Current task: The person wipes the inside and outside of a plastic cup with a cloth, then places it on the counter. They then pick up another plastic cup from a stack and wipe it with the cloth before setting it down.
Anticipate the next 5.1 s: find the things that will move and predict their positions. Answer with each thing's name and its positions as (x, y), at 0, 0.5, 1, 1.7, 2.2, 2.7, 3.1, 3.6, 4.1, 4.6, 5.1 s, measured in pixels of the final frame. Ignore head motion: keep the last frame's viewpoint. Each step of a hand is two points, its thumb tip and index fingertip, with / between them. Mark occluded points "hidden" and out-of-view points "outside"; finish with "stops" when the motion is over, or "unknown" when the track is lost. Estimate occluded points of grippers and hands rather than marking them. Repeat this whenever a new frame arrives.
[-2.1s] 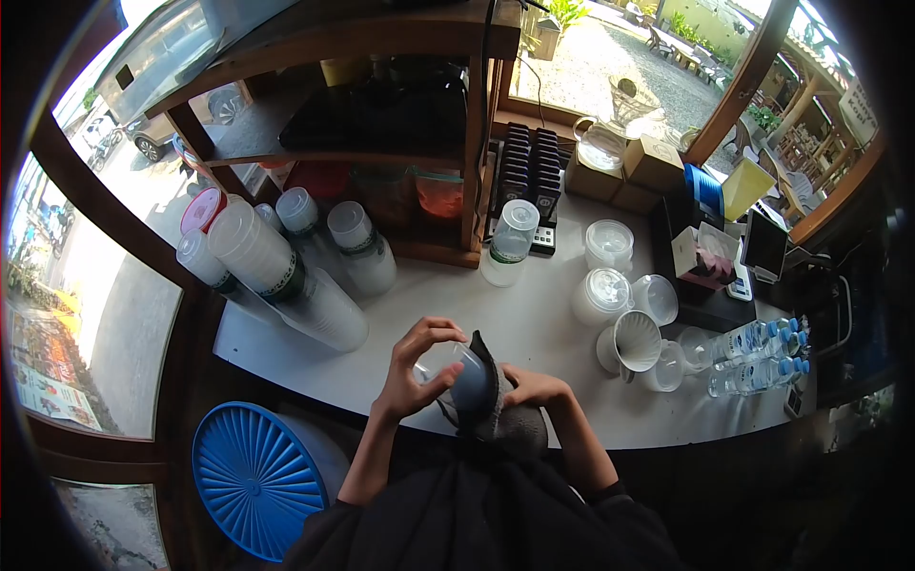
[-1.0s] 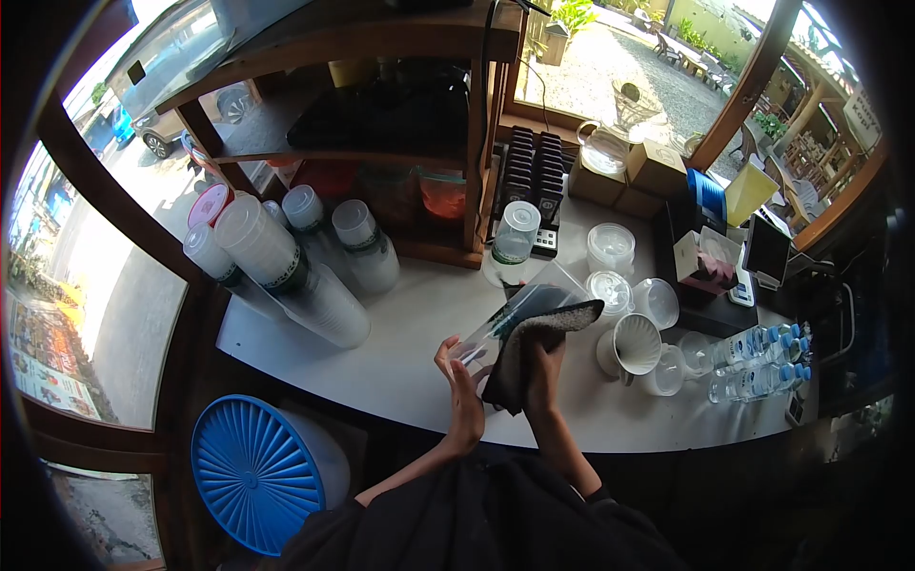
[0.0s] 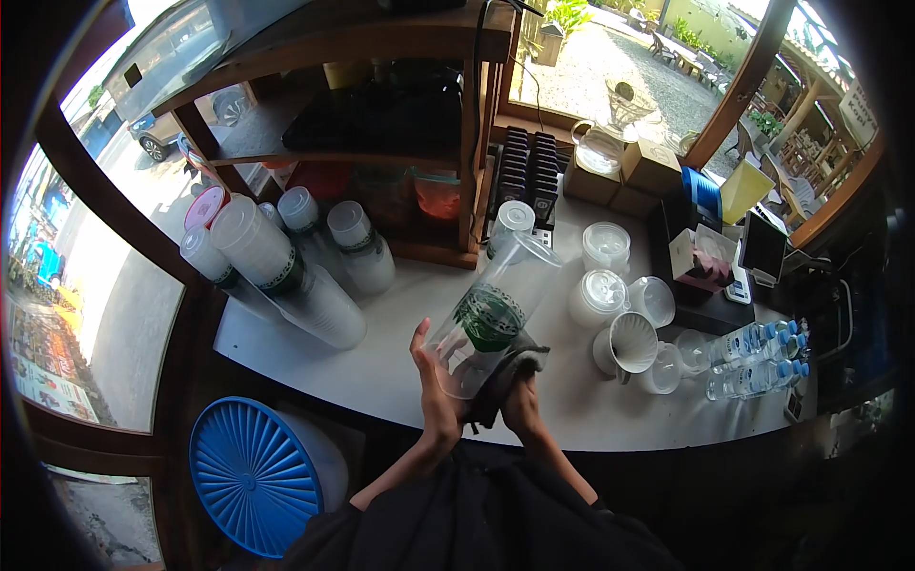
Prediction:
clear plastic cup with green print: (490, 314) (508, 328) (479, 359) (444, 344) (462, 386) (445, 381) (440, 382) (459, 370) (512, 325) (476, 354) (426, 394)
dark grey cloth: (505, 375) (516, 362) (548, 364) (553, 347) (522, 361) (476, 392) (466, 392) (514, 365) (486, 390) (502, 402) (512, 358)
left hand: (408, 352)/(429, 320) (430, 343)/(436, 319) (399, 356)/(413, 331) (389, 350)/(350, 312) (446, 374)/(432, 338) (434, 369)/(422, 337) (446, 380)/(440, 349) (408, 357)/(396, 326) (505, 413)/(448, 330) (486, 396)/(469, 333) (419, 430)/(447, 351)
right hand: (521, 360)/(502, 341) (520, 346)/(521, 329) (535, 348)/(546, 326) (594, 350)/(579, 308) (529, 348)/(523, 316) (507, 390)/(489, 360) (466, 388)/(460, 353) (546, 351)/(515, 343) (528, 349)/(494, 341) (512, 351)/(501, 342) (545, 346)/(528, 331)

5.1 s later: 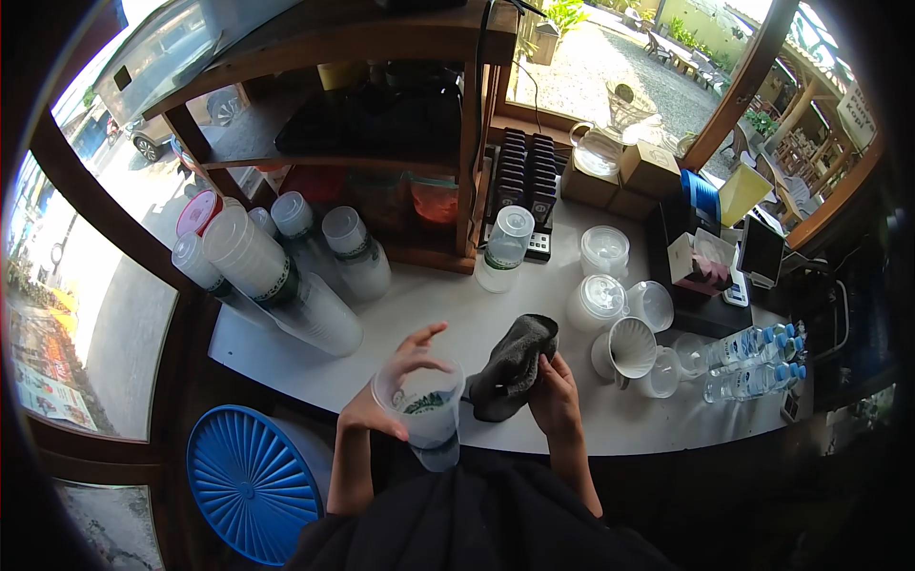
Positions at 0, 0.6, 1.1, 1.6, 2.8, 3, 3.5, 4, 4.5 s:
clear plastic cup with green print: (426, 407) (422, 381) (425, 360) (440, 413) (461, 440) (457, 384) (452, 374) (459, 356) (468, 366)
dark grey cloth: (512, 367) (492, 364) (511, 384) (504, 374) (488, 377) (515, 366) (516, 387) (510, 382) (531, 374)
left hand: (420, 444)/(447, 363) (423, 442)/(449, 347) (441, 393)/(438, 318) (476, 403)/(469, 346) (508, 428)/(499, 393) (496, 409)/(480, 350) (492, 396)/(492, 331) (501, 379)/(487, 314) (509, 398)/(505, 344)
right hand: (545, 355)/(528, 340) (529, 374)/(519, 350) (518, 399)/(508, 380) (495, 394)/(504, 373) (501, 376)/(501, 368) (501, 366)/(499, 352) (510, 370)/(508, 360) (505, 383)/(511, 352) (535, 361)/(528, 347)

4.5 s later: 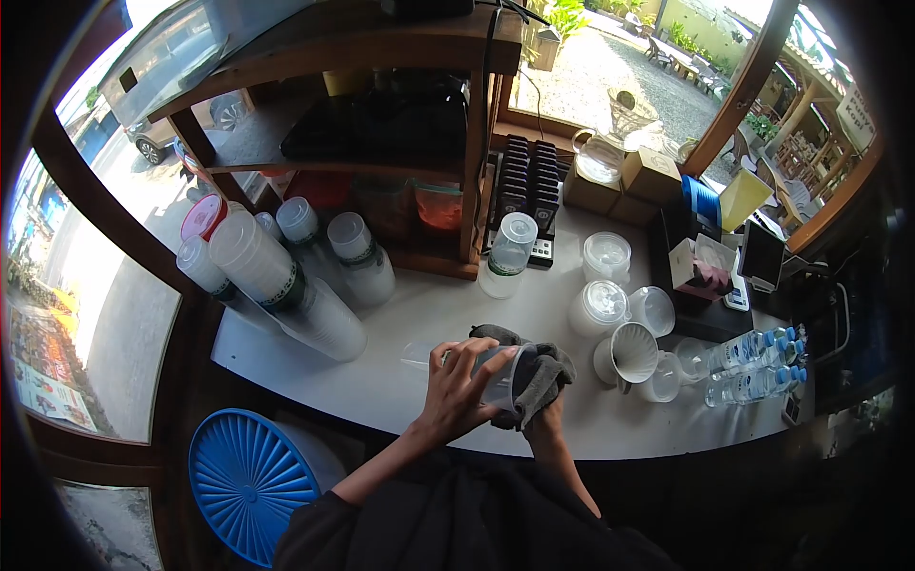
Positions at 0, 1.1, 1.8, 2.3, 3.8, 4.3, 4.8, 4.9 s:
clear plastic cup with green print: (472, 371) (592, 308) (556, 264) stops
clear plastic cup with green print: (256, 263) (256, 263) (256, 263) (257, 263) (262, 285) (466, 356) (498, 382) (490, 390)
dark grey cloth: (535, 378) (511, 400) (511, 400) (511, 400) (532, 382) (535, 396) (535, 344) (541, 345)
left hand: (513, 402)/(510, 349) (502, 370)/(480, 331) (288, 319)/(218, 304) (305, 297)/(244, 276) (255, 356)/(267, 281) (453, 360)/(457, 348) (504, 399)/(476, 364) (496, 407)/(470, 370)
right hand: (539, 366)/(531, 352) (635, 316)/(663, 300) (550, 265)/(588, 211) (537, 318)/(538, 280) (587, 355)/(572, 350) (514, 407)/(518, 381) (540, 341)/(530, 325) (542, 344)/(530, 320)

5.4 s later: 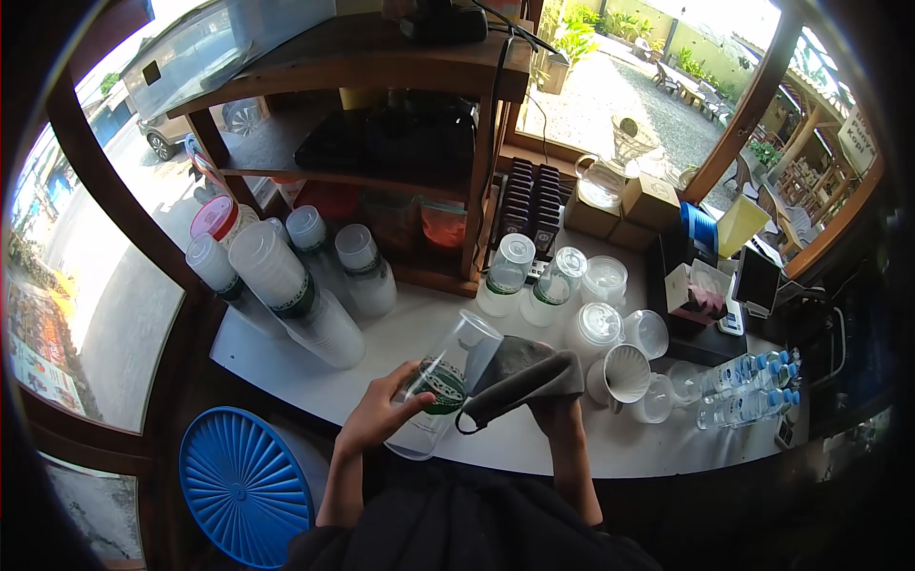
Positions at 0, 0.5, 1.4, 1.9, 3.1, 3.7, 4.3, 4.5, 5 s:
clear plastic cup with green print: (443, 383) (459, 388) (491, 401) (473, 380) (455, 374) (447, 390) (444, 388) (441, 378) (443, 379)
dark grey cloth: (525, 378) (536, 394) (539, 399) (544, 399) (478, 383) (481, 390) (494, 388) (474, 368) (490, 359)
left hand: (437, 398)/(432, 369) (451, 404)/(444, 367) (496, 431)/(475, 369) (405, 388)/(407, 352) (423, 387)/(403, 344) (462, 408)/(436, 357) (439, 408)/(424, 353) (435, 393)/(414, 349) (437, 381)/(416, 343)
right hand: (556, 372)/(531, 343) (567, 385)/(531, 354) (551, 390)/(534, 383) (547, 382)/(548, 365) (476, 407)/(480, 364) (474, 398)/(471, 355) (444, 404)/(447, 361) (456, 401)/(464, 359) (477, 392)/(478, 358)

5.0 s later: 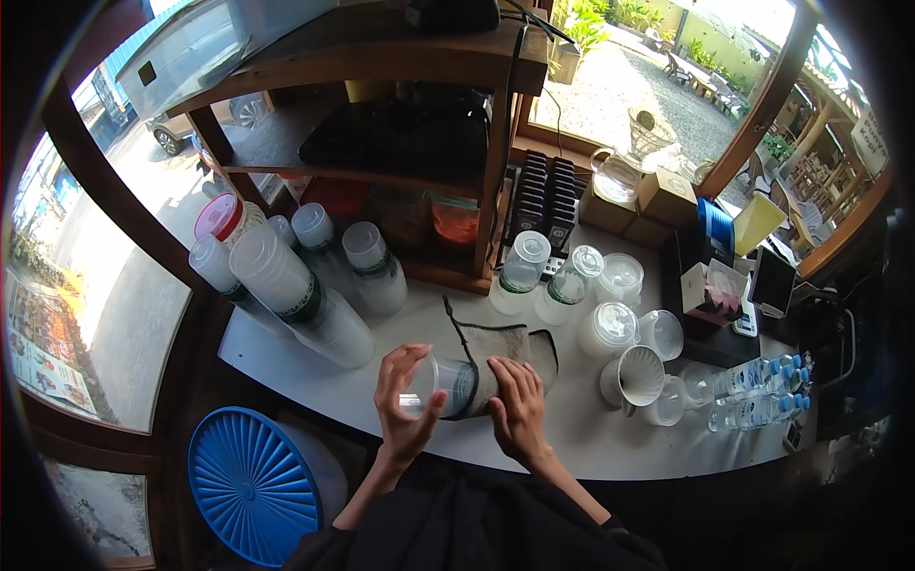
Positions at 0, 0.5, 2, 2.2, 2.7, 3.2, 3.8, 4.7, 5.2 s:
clear plastic cup with green print: (455, 387) (450, 387) (457, 369) (459, 368) (463, 366) (467, 363) (487, 368) (495, 388) (514, 386)
dark grey cloth: (503, 364) (499, 382) (492, 362) (507, 351) (494, 329) (522, 334) (541, 357) (537, 416) (514, 425)
left hand: (449, 390)/(427, 349) (463, 403)/(449, 355) (400, 364)/(404, 340) (406, 371)/(420, 351) (411, 364)/(439, 355) (414, 389)/(400, 360) (439, 399)/(409, 355) (417, 424)/(400, 363) (432, 386)/(436, 356)
right hand: (489, 398)/(491, 362) (483, 401)/(492, 366) (469, 384)/(468, 350) (440, 401)/(428, 372) (440, 413)/(429, 392) (505, 370)/(510, 354) (546, 360)/(512, 342) (524, 394)/(518, 373) (486, 392)/(494, 369)

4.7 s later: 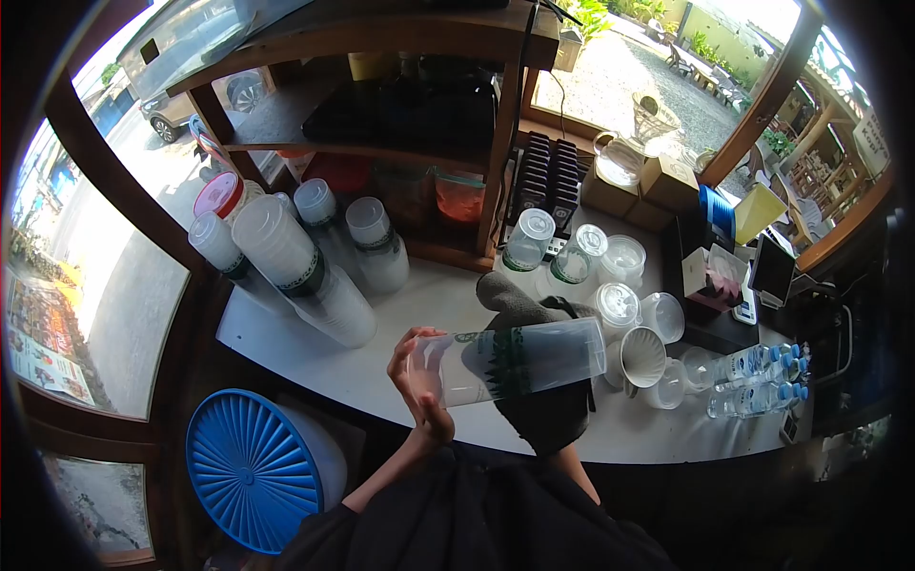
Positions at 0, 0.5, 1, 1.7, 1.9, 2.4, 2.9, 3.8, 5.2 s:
clear plastic cup with green print: (503, 361) (521, 362) (517, 353) (500, 352) (483, 351) (484, 347) (495, 351) (515, 344) (478, 354)
dark grey cloth: (543, 393) (521, 401) (578, 372) (575, 371) (549, 371) (531, 370) (516, 386) (536, 379) (536, 365)
left hand: (425, 399)/(407, 336) (439, 361)/(442, 331) (439, 368)/(441, 341) (426, 365)/(416, 320) (451, 361)/(413, 296) (485, 383)/(479, 324) (507, 376)/(478, 343) (512, 393)/(475, 339) (484, 387)/(452, 337)
right hand: (530, 370)/(524, 349) (493, 367)/(501, 344) (484, 373)/(492, 348) (524, 369)/(536, 341) (524, 366)/(534, 338) (486, 396)/(493, 368) (494, 386)/(508, 347) (479, 390)/(499, 345) (495, 381)/(506, 354)

